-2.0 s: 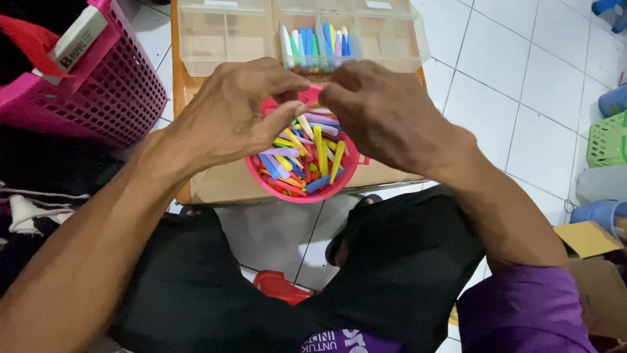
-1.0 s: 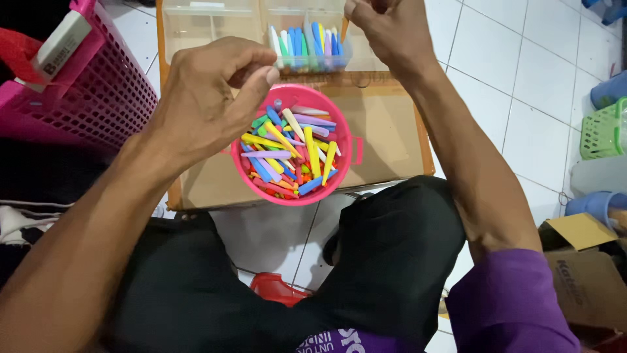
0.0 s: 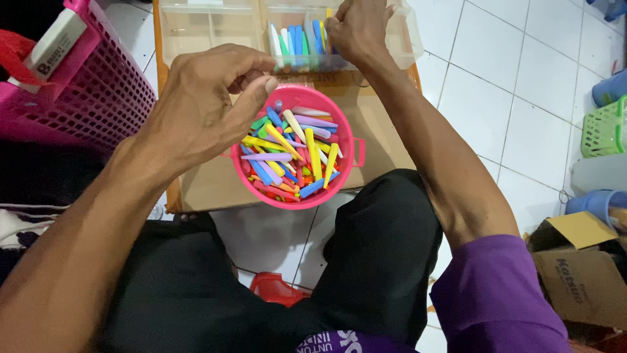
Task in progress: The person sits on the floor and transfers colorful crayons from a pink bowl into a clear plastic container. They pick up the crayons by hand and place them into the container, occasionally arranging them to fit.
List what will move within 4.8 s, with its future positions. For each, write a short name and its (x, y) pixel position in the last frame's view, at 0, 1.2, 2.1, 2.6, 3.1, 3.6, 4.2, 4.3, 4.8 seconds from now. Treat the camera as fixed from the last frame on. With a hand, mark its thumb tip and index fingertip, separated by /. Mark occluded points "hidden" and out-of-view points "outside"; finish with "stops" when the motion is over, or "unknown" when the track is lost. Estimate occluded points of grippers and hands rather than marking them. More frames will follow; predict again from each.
bright green crayon: hidden hidden hidden hidden (263, 134) (274, 112) (302, 54) (317, 25) (343, 21)
left hand: (266, 82)/(275, 70) (267, 86)/(274, 71) (265, 82)/(263, 83) (253, 78)/(250, 91) (259, 80)/(252, 95) (248, 90)/(267, 89) (283, 88)/(266, 114) (289, 82)/(288, 87) (273, 85)/(278, 78)
right hand: (334, 19)/(335, 33) (340, 33)/(339, 41) (347, 3)/(348, 7) (279, 144)/(276, 127) (267, 140)/(283, 132) (264, 128)/(271, 120) (291, 73)/(281, 64) (305, 40)/(293, 30) (334, 8)/(353, 22)

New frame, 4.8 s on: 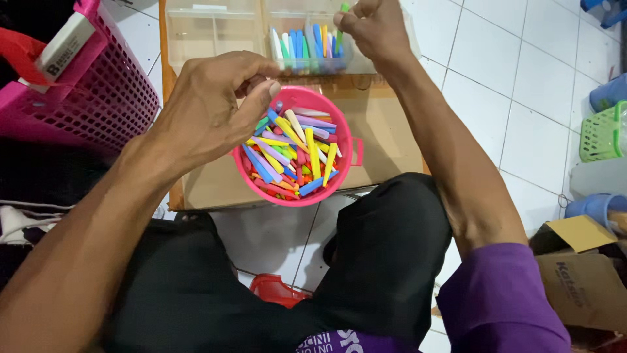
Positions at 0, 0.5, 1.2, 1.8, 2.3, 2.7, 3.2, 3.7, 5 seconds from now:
bright green crayon: (341, 25) (336, 28) (330, 36) stops
cream crayon: (295, 124) (295, 124) (295, 124) (295, 124) (295, 124) (295, 124) (289, 118) (288, 117) (343, 20)
left hand: (273, 84)/(278, 78) (271, 88)/(272, 85) (266, 91)/(265, 92) (270, 91)/(269, 84) (256, 84)/(244, 96) (258, 93)/(243, 98) (254, 110)/(232, 114) (256, 107)/(241, 112) (265, 84)/(271, 78)
right hand: (333, 13)/(352, 27) (330, 19)/(344, 39) (352, 31)/(354, 34) (349, 25)/(350, 43) (367, 15)/(356, 11) (301, 126)/(311, 119) (291, 129)/(305, 123) (288, 119)/(304, 115) (337, 16)/(351, 36)

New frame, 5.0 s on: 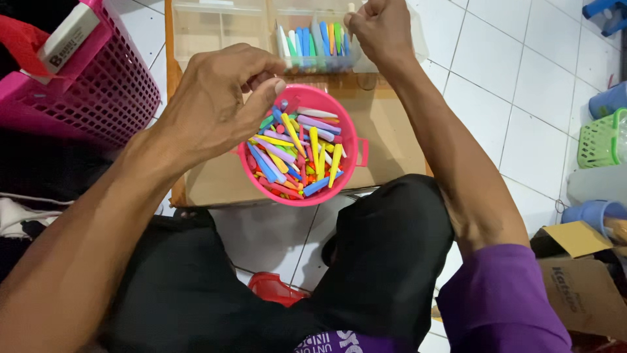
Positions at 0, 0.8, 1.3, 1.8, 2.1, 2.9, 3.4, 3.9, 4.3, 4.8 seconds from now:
cream crayon: (351, 20) (342, 27) (340, 24) (340, 27) (342, 29) (343, 29) (340, 37) stops
yellow crayon: (293, 133) (293, 133) (293, 133) (293, 133) (293, 133) (293, 133) (293, 133) (283, 125) (278, 126) (329, 34)
left hand: (275, 82)/(280, 76) (279, 90)/(273, 77) (279, 88)/(275, 80) (273, 90)/(274, 85) (279, 91)/(275, 83) (274, 87)/(273, 83) (266, 107)/(262, 95) (245, 104)/(246, 115) (244, 103)/(248, 115) (262, 110)/(254, 111)
right hand: (345, 16)/(358, 36) (345, 17)/(356, 35) (341, 14)/(357, 17) (343, 16)/(360, 10) (352, 23)/(356, 14) (346, 28)/(356, 15) (343, 57)/(348, 53) (282, 141)/(295, 130) (279, 142)/(290, 131) (328, 47)/(345, 49)

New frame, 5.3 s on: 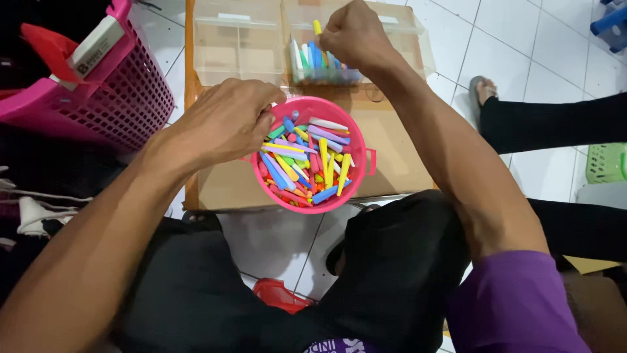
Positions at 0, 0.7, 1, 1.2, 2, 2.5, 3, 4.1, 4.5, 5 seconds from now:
yellow crayon: (317, 29) (301, 41) (298, 40) (300, 43) (304, 50) stops
pale blue crayon: (328, 134) (328, 134) (328, 134) (328, 134) (328, 134) (328, 134) (316, 131) (325, 98) (318, 56) (327, 30)
left hand: (267, 115)/(255, 121) (272, 115)/(266, 118) (271, 114)/(272, 115) (267, 114)/(262, 120) (270, 114)/(262, 120) (262, 114)/(262, 121) (259, 113)/(254, 123) (310, 112)/(320, 91) (306, 87)/(302, 95) (276, 78)/(268, 94)
right hand: (320, 43)/(337, 53) (310, 50)/(316, 46) (315, 45)/(317, 46) (312, 55)/(316, 54) (319, 51)/(334, 69) (331, 121)/(338, 130) (329, 157)/(332, 141) (345, 94)/(340, 87) (315, 70)/(317, 57) (326, 37)/(337, 51)

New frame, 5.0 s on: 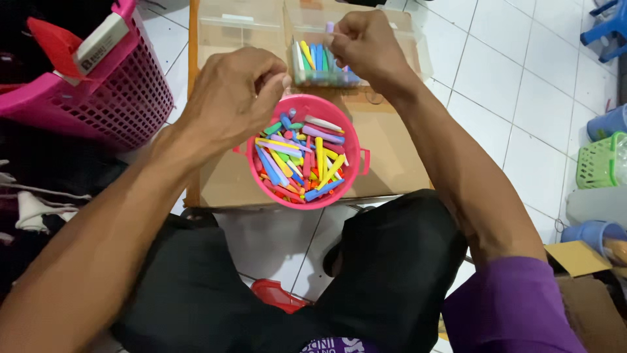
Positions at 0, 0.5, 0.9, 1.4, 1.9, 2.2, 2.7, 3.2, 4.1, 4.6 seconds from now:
pale blue crayon: (329, 32) (312, 36) (308, 37) (311, 44) (313, 51) stops
lilac crayon: (322, 134) (322, 134) (322, 134) (322, 134) (322, 134) (322, 134) (322, 134) (322, 134) (315, 133) (321, 110)
left hand: (281, 78)/(272, 92) (275, 84)/(272, 95) (274, 85)/(264, 96) (272, 84)/(263, 96) (275, 85)/(269, 93) (276, 82)/(268, 94) (274, 87)/(267, 96) (278, 94)/(265, 103) (266, 113)/(265, 114) (309, 110)/(317, 96)
right hand: (328, 39)/(338, 53) (308, 38)/(321, 49) (310, 36)/(323, 34) (316, 38)/(325, 44) (331, 52)/(326, 59) (329, 63)/(321, 59) (330, 65)/(321, 54) (322, 129)/(321, 116) (319, 145)/(325, 123) (344, 117)/(349, 111)

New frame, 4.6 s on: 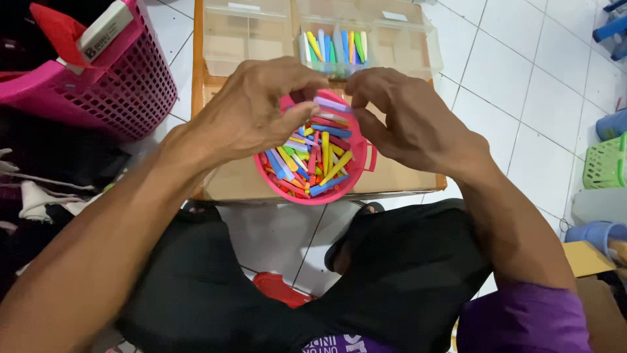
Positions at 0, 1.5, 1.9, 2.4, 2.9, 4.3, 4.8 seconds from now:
lilac crayon: (331, 104) (331, 29) (327, 30) (330, 44) stops
left hand: (318, 103)/(326, 89) (285, 75)/(278, 89) (281, 78)/(278, 88) (277, 79)/(272, 88) (276, 81)/(272, 87) (279, 79)/(264, 92) (284, 83)/(274, 94)
right hand: (353, 112)/(358, 106) (336, 40)/(344, 49) (324, 26)/(340, 45) (348, 37)/(347, 45) (341, 55)/(330, 46) (345, 87)/(339, 91) (340, 163)/(338, 161)

